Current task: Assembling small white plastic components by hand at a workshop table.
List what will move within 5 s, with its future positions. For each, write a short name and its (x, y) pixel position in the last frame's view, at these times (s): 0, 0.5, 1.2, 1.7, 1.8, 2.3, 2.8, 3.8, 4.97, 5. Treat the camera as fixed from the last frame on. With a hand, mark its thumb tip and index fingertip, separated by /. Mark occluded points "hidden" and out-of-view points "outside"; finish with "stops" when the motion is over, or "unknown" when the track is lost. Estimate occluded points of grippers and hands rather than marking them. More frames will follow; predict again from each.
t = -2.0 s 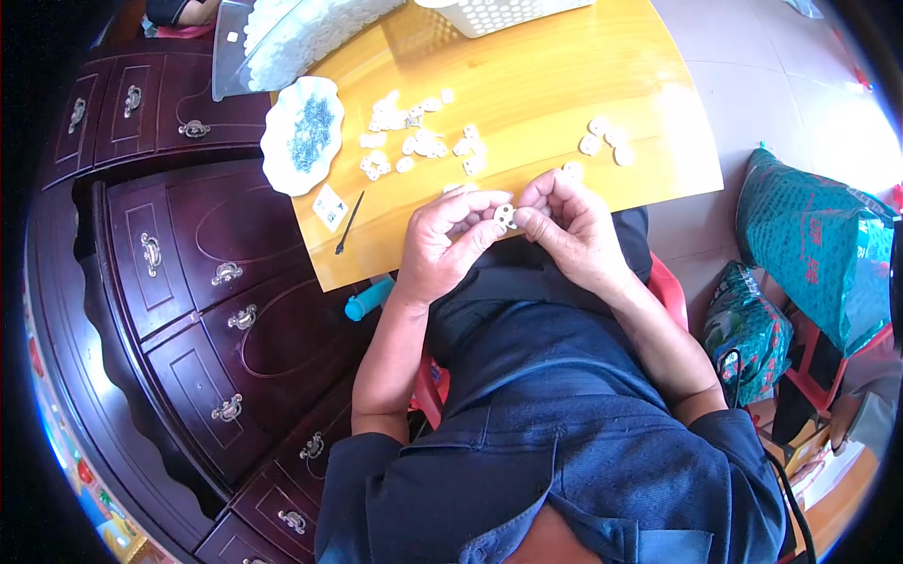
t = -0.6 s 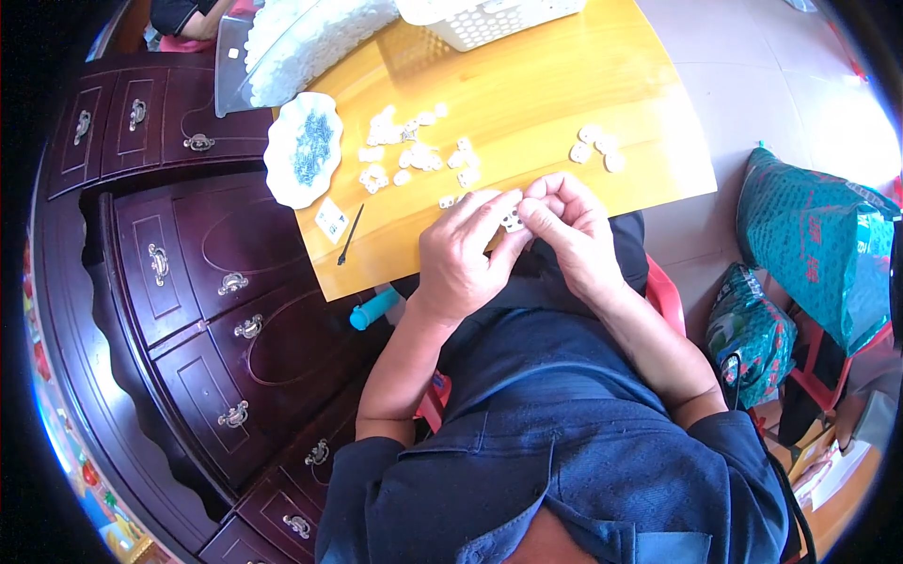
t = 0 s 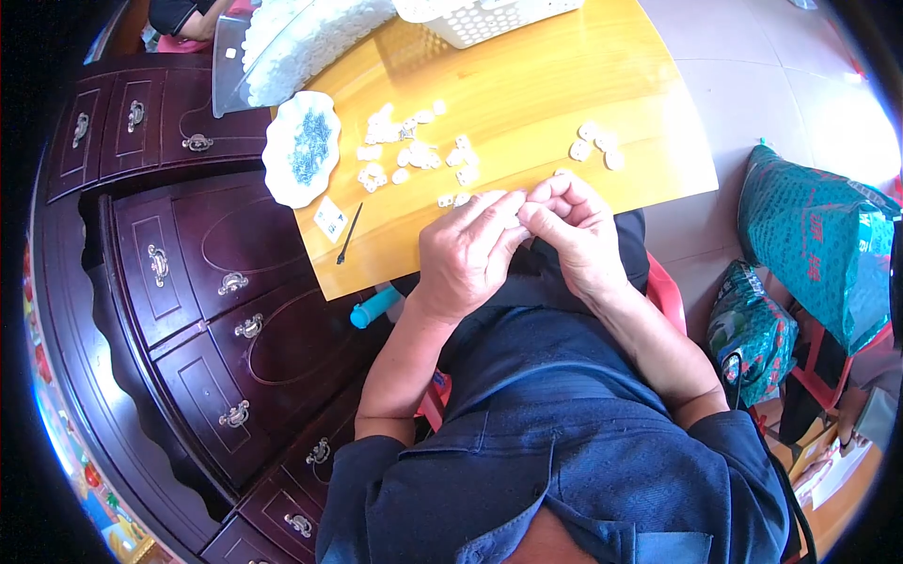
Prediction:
round white plastic component: (516, 219) (508, 219) (567, 163) (553, 156) stops
small white plastic insert: hidden hidden hidden hidden hidden (470, 205) (498, 183) (498, 222) (514, 208) (516, 208)
left hand: (522, 222)/(517, 196) (519, 227)/(510, 208) (470, 216)/(464, 192) (472, 213)/(463, 201) (470, 212)/(463, 202) (463, 210)/(459, 201) (456, 205)/(453, 193) (448, 191)/(434, 158) (431, 157)/(424, 156) (432, 164)/(425, 162)
right hand: (531, 211)/(535, 200) (528, 212)/(533, 204) (573, 165)/(575, 157) (500, 208)/(498, 188) (486, 215)/(484, 193) (480, 209)/(483, 195) (506, 187)/(511, 176) (503, 221)/(507, 217) (516, 210)/(517, 202) (517, 210)/(518, 201)

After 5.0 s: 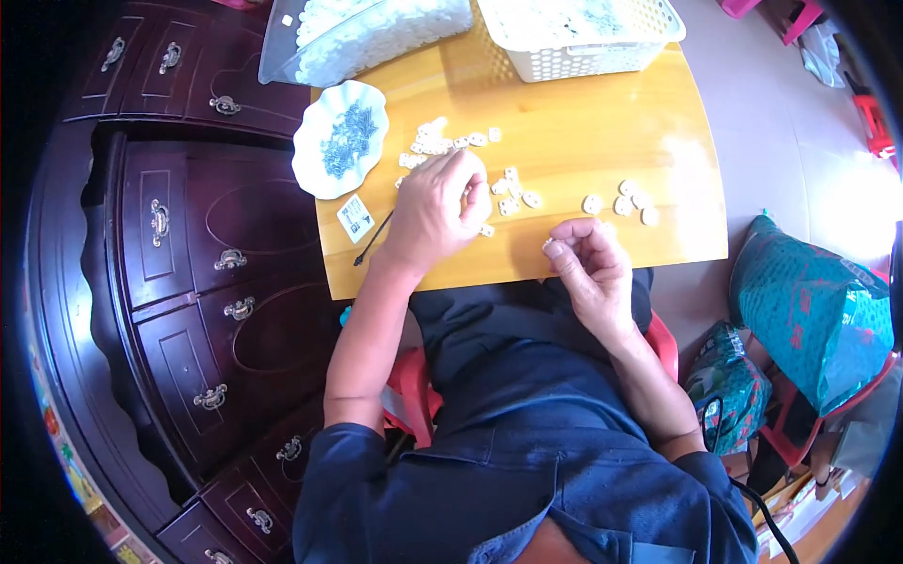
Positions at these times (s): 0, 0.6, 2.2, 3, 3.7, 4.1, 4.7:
round white plastic housing: (532, 199) (532, 199) (532, 199) (520, 211) (507, 222) (513, 233) (517, 235)
small metal pin: hidden (515, 243) (534, 239) (541, 234) (540, 234) (533, 240) (533, 240)
left hand: (475, 186)/(470, 184) (508, 242)/(511, 228) (451, 213)/(454, 197) (528, 195)/(530, 186) (508, 224)/(519, 213) (510, 233)/(517, 223) (513, 235)/(523, 227)

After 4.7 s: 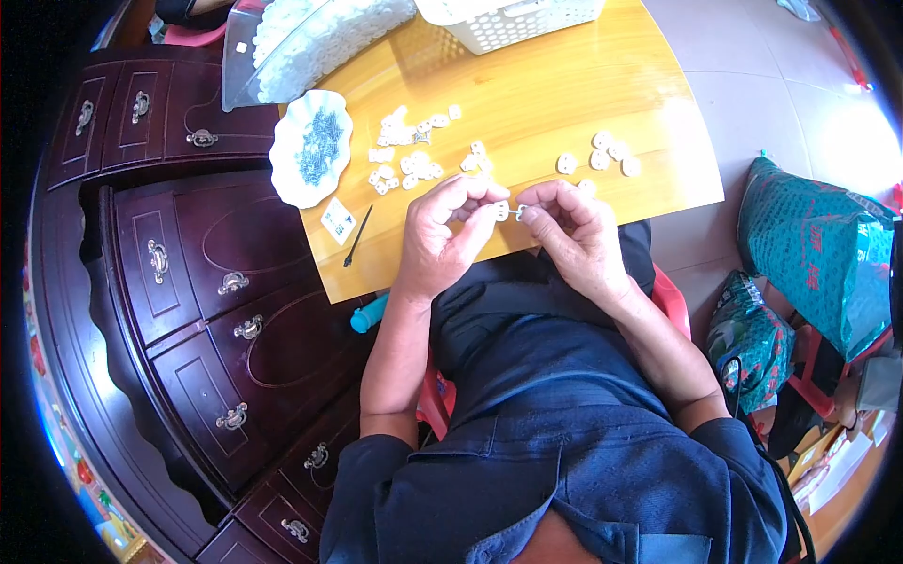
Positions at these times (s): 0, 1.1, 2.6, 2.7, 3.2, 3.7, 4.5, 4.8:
round white plastic housing: (501, 210) (511, 217) (522, 215) (521, 214) (548, 189) (584, 164) stops
left hand: (490, 210)/(499, 200) (504, 214)/(509, 202) (522, 215)/(524, 198) (522, 215)/(524, 198) (517, 220)/(508, 182) (415, 159)/(414, 152) (434, 146)/(431, 146) (428, 139)/(421, 141)
right hand: (526, 215)/(523, 206) (519, 218)/(515, 210) (538, 204)/(522, 221) (538, 205)/(522, 222) (564, 184)/(551, 188) (601, 162)/(603, 160) (600, 164)/(601, 159) (604, 157)/(604, 145)

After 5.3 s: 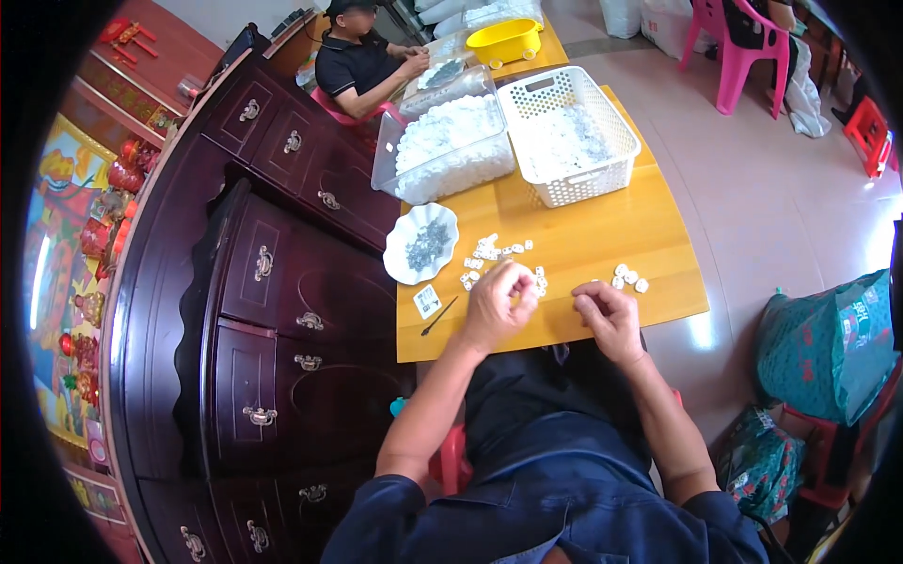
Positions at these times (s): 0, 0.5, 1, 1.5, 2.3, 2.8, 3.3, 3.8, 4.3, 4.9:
small white plastic insert: (520, 307) (520, 307) (520, 307) (520, 307) (520, 307) (520, 307) (532, 311) (544, 315) (557, 319) (555, 320)
small metal pin: hidden hidden hidden hidden hidden (492, 307) (497, 308) (509, 317) (543, 317) (548, 317)
left hand: (532, 286)/(525, 284) (563, 314)/(555, 314) (553, 317)/(551, 317) (546, 320)/(542, 321) (492, 301)/(491, 302) (489, 306)/(488, 307) (492, 305)/(492, 307) (503, 315)/(503, 315) (538, 316)/(537, 316) (543, 316)/(541, 315)
right hand: (581, 299)/(578, 295) (572, 302)/(562, 317) (567, 308)/(561, 316) (558, 312)/(555, 321) (547, 321)/(547, 328) (528, 297)/(530, 291) (525, 311)/(531, 308) (550, 331)/(550, 326) (561, 321)/(557, 324) (559, 321)/(556, 328)

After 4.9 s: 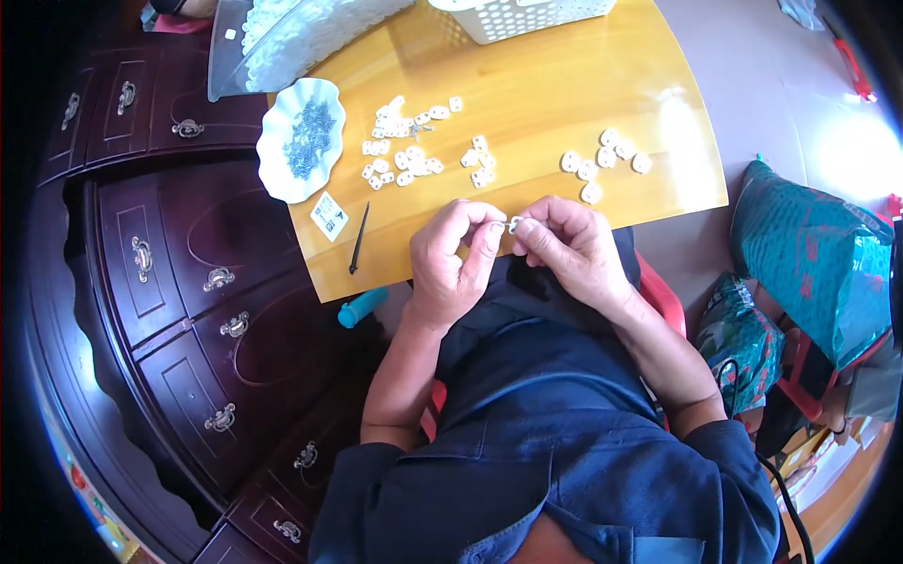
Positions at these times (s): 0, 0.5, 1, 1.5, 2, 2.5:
small white plastic insert: (515, 224) (513, 228) (529, 216) (529, 215) (526, 217) (548, 198)
small metal pin: (504, 223) (505, 227) (519, 216) (519, 214) (516, 216) (542, 191)
round white plastic housing: (405, 178) (405, 178) (405, 178) (437, 194) (473, 214) (511, 236)
left hand: (495, 221)/(493, 220) (499, 226)/(496, 227) (432, 203)/(425, 185) (404, 184)/(399, 179) (415, 195)/(410, 193) (495, 225)/(509, 220)
right hand: (521, 224)/(517, 232) (518, 229)/(520, 236) (535, 215)/(528, 224) (538, 212)/(530, 222) (534, 216)/(527, 224) (553, 203)/(540, 205)

